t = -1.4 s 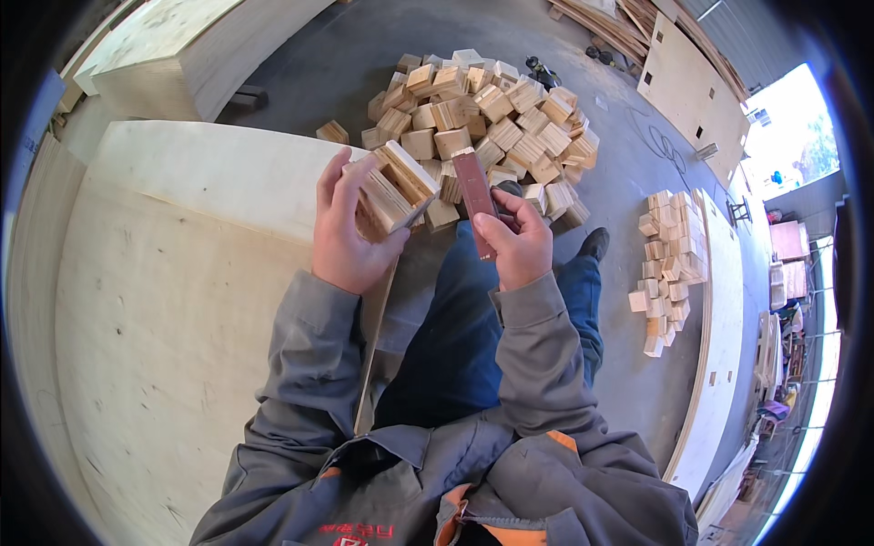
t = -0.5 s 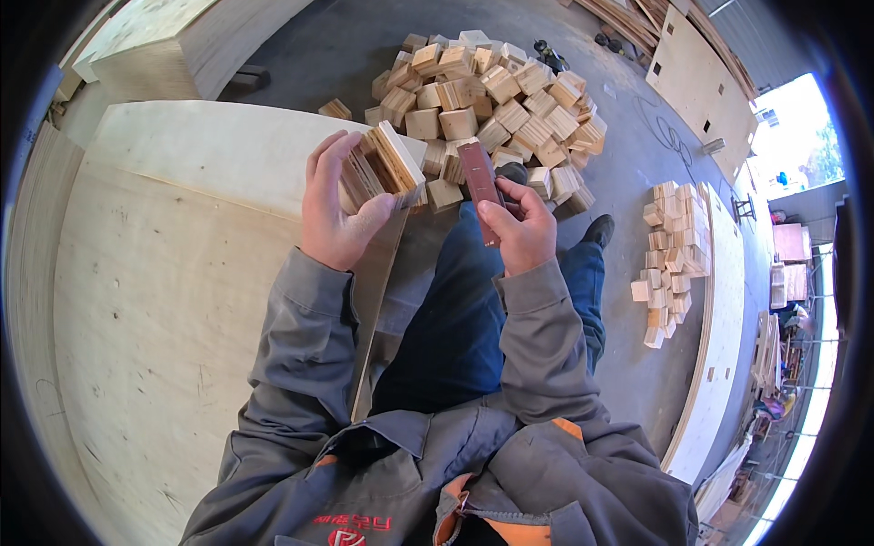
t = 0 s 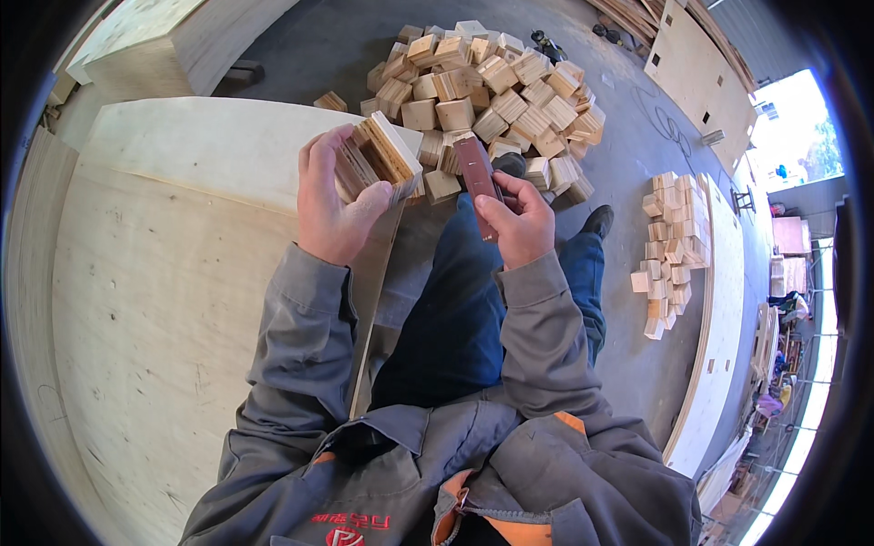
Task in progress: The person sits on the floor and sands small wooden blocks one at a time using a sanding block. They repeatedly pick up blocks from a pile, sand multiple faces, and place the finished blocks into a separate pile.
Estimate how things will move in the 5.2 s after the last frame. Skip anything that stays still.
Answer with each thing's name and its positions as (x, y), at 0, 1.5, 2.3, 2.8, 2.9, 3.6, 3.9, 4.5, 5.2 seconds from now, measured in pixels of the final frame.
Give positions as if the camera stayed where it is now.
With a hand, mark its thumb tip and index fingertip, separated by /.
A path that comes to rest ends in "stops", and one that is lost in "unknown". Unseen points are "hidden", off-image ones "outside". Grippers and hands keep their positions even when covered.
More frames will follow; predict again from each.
reddish-brown sanding block: (478, 183) (406, 175) (459, 157) (412, 176) (426, 170) (512, 184) (547, 186) (512, 182) (357, 119)
slotted plywood block: (376, 161) (363, 156) (381, 157) (364, 158) (369, 157) (372, 147) (414, 156) (389, 151) (388, 146)
left hand: (379, 188)/(348, 128) (393, 203)/(354, 138) (399, 201)/(359, 133) (396, 200)/(354, 136) (399, 199)/(351, 135) (382, 194)/(333, 125) (399, 199)/(395, 129) (405, 199)/(360, 128) (387, 175)/(370, 135)
right hand: (480, 200)/(490, 178) (421, 234)/(410, 197) (454, 211)/(452, 170) (426, 235)/(415, 199) (439, 227)/(436, 186) (500, 227)/(521, 190) (529, 223)/(555, 190) (502, 225)/(524, 183) (366, 166)/(358, 129)

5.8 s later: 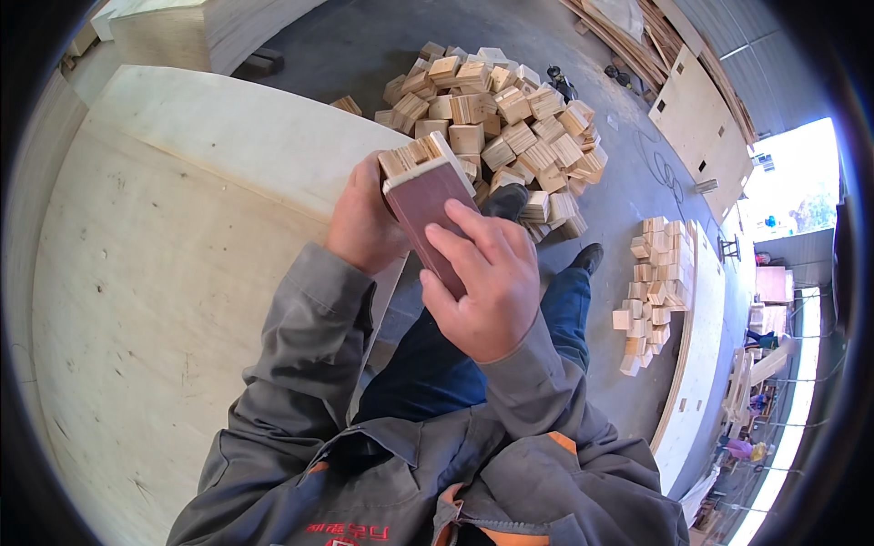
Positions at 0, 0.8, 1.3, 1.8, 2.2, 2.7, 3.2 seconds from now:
reddish-brown sanding block: (434, 218) (472, 182) (478, 174) (518, 222) (504, 227) (509, 216) (456, 151)
slotted plywood block: (414, 160) (414, 178) (425, 175) (421, 169) (411, 173) stops
left hand: (435, 215)/(410, 162) (420, 225)/(393, 162) (418, 223)/(391, 155) (414, 213)/(400, 135) (415, 217)/(381, 133) (422, 223)/(392, 151) (419, 218)/(395, 152)
right hand: (435, 276)/(434, 231) (464, 230)/(469, 189) (491, 179)/(480, 158) (534, 235)/(528, 208) (514, 238)/(514, 214) (514, 242)/(525, 207) (466, 169)/(467, 140)

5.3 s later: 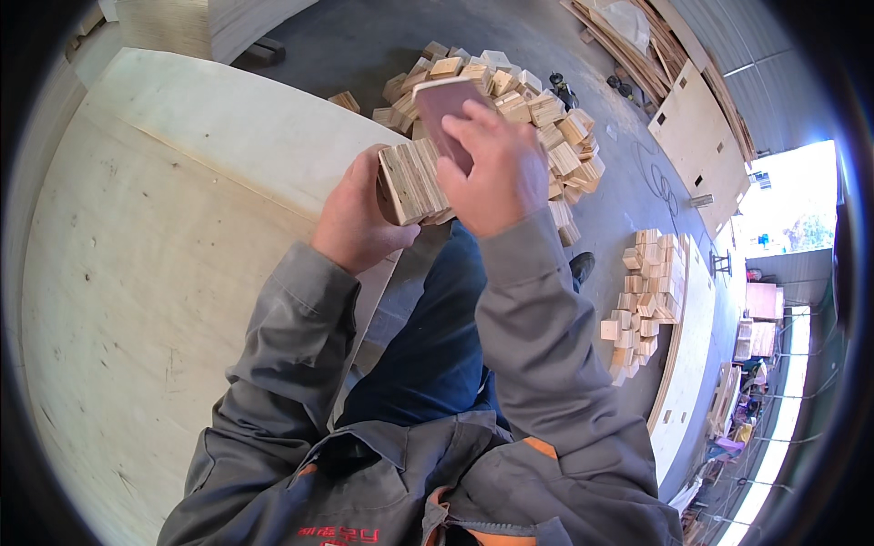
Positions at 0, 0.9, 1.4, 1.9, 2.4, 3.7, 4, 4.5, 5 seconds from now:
reddish-brown sanding block: (453, 120) (449, 180) (425, 108) (428, 203) (419, 159) (448, 129) (472, 145) (477, 183) (391, 210)
slotted plywood block: (414, 182) (406, 186) (401, 183) (401, 157) (395, 187) (413, 185) (421, 190) (419, 179) (347, 148)
left hand: (410, 223)/(396, 155) (417, 228)/(398, 158) (412, 224)/(396, 154) (421, 225)/(401, 154) (423, 225)/(404, 161) (421, 231)/(400, 160) (415, 225)/(399, 150) (419, 215)/(379, 141) (379, 189)/(316, 131)
right hand: (449, 158)/(452, 121) (446, 229)/(448, 184) (421, 145)/(427, 108) (432, 254)/(427, 211) (417, 209)/(419, 162) (448, 167)/(453, 128) (469, 185)/(492, 143) (463, 212)/(481, 185) (368, 238)/(390, 175)

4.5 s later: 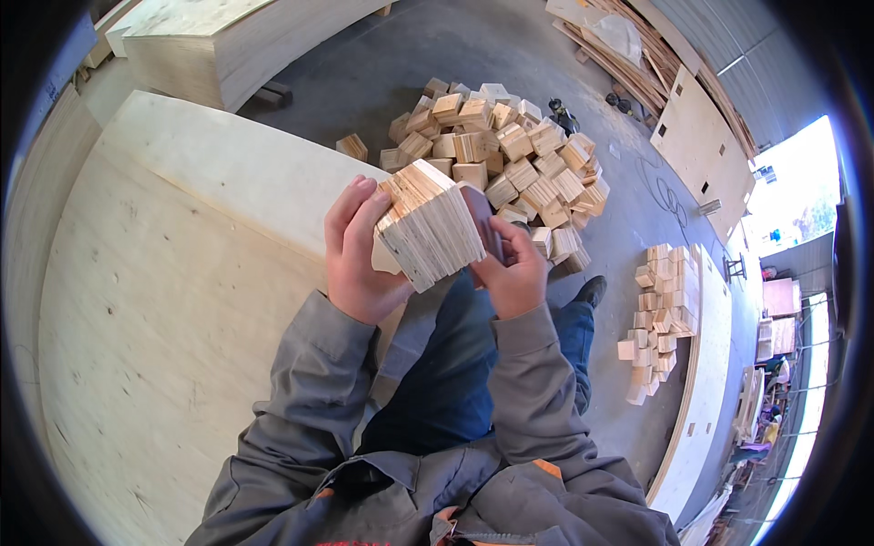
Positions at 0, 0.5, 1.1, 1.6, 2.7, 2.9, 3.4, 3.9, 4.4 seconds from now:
reddish-brown sanding block: (482, 222) (406, 252) hidden hidden (378, 210) (370, 208) (335, 200) (356, 205) (315, 218)
slotted plywood block: (426, 224) (358, 198) (416, 223) (413, 212) (554, 462) (536, 471) (521, 431) (611, 385) (673, 333)
left hand: (428, 257)/(386, 193) (390, 235)/(328, 182) (429, 257)/(383, 191) (391, 228)/(357, 175) (374, 217)/(357, 176) (364, 210)/(349, 172) (310, 187)/(292, 152) (328, 203)/(313, 160) (302, 202)/(281, 171)
right hand: (470, 252)/(487, 224) (383, 279)/(400, 219) (429, 292)/(504, 200) (397, 272)/(466, 192) (567, 462)/(554, 472) (544, 469)/(529, 475) (521, 433)/(503, 438) (613, 383)/(601, 382) (551, 374)/(544, 383)

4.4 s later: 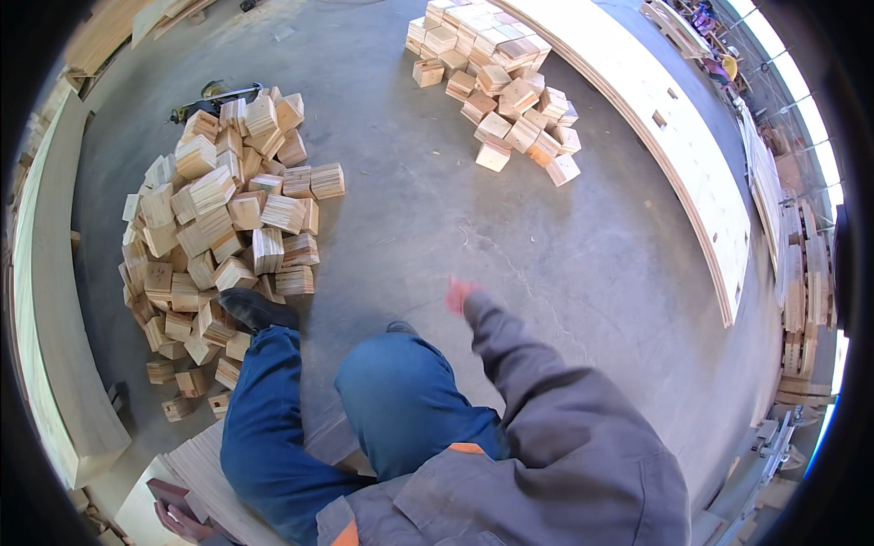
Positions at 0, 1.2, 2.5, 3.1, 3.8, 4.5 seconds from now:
left hand: (165, 490)/(148, 489) (170, 481)/(152, 480) (158, 495)/(139, 495) (186, 401)/(148, 384) (225, 356)/(194, 353) (245, 370)/(220, 371)
right hand: (448, 284)/(454, 296) (455, 234)/(462, 215) (361, 331)/(358, 292) (394, 327)/(394, 286) (402, 375)/(389, 329) (402, 368)/(391, 319)

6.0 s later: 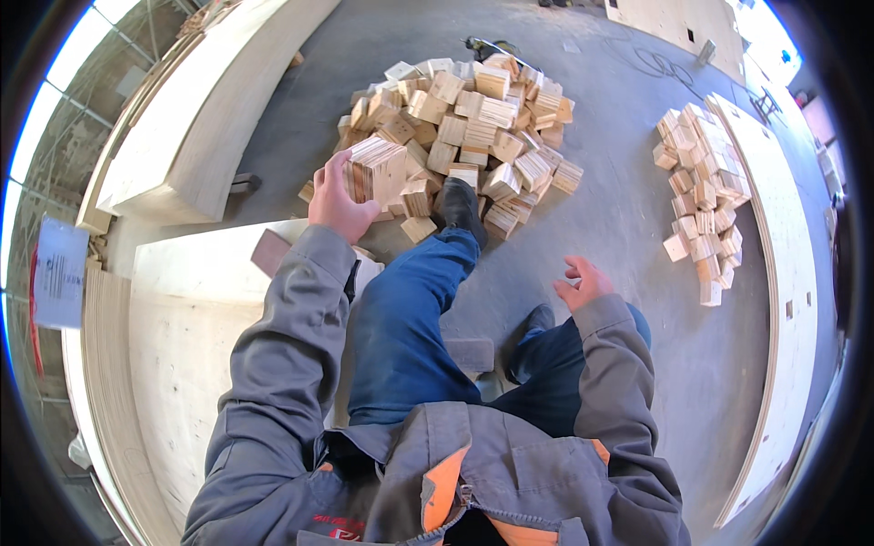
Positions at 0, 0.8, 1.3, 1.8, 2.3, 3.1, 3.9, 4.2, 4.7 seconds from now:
reddish-brown sanding block: (272, 253) (272, 253) (272, 253) (282, 257) (262, 318) (283, 203) (323, 192) (345, 228) (347, 233)
layered plywood block: (374, 171) (229, 295) (214, 309) (204, 327) (192, 338) (194, 338) (208, 312) (238, 277) (260, 265)
left hand: (372, 202)/(345, 153) (258, 319)/(209, 306) (244, 331)/(198, 325) (231, 351)/(188, 347) (218, 363)/(178, 362) (216, 362)/(176, 361) (233, 341)/(190, 334) (268, 309)/(219, 294) (295, 297)/(252, 276)
right hand: (555, 285)/(567, 259) (506, 263)/(519, 228) (321, 285)/(320, 223) (306, 290)/(293, 246) (303, 322)/(278, 313) (317, 231)/(302, 204) (333, 217)/(348, 181) (354, 255)/(371, 220) (358, 258)/(376, 222)

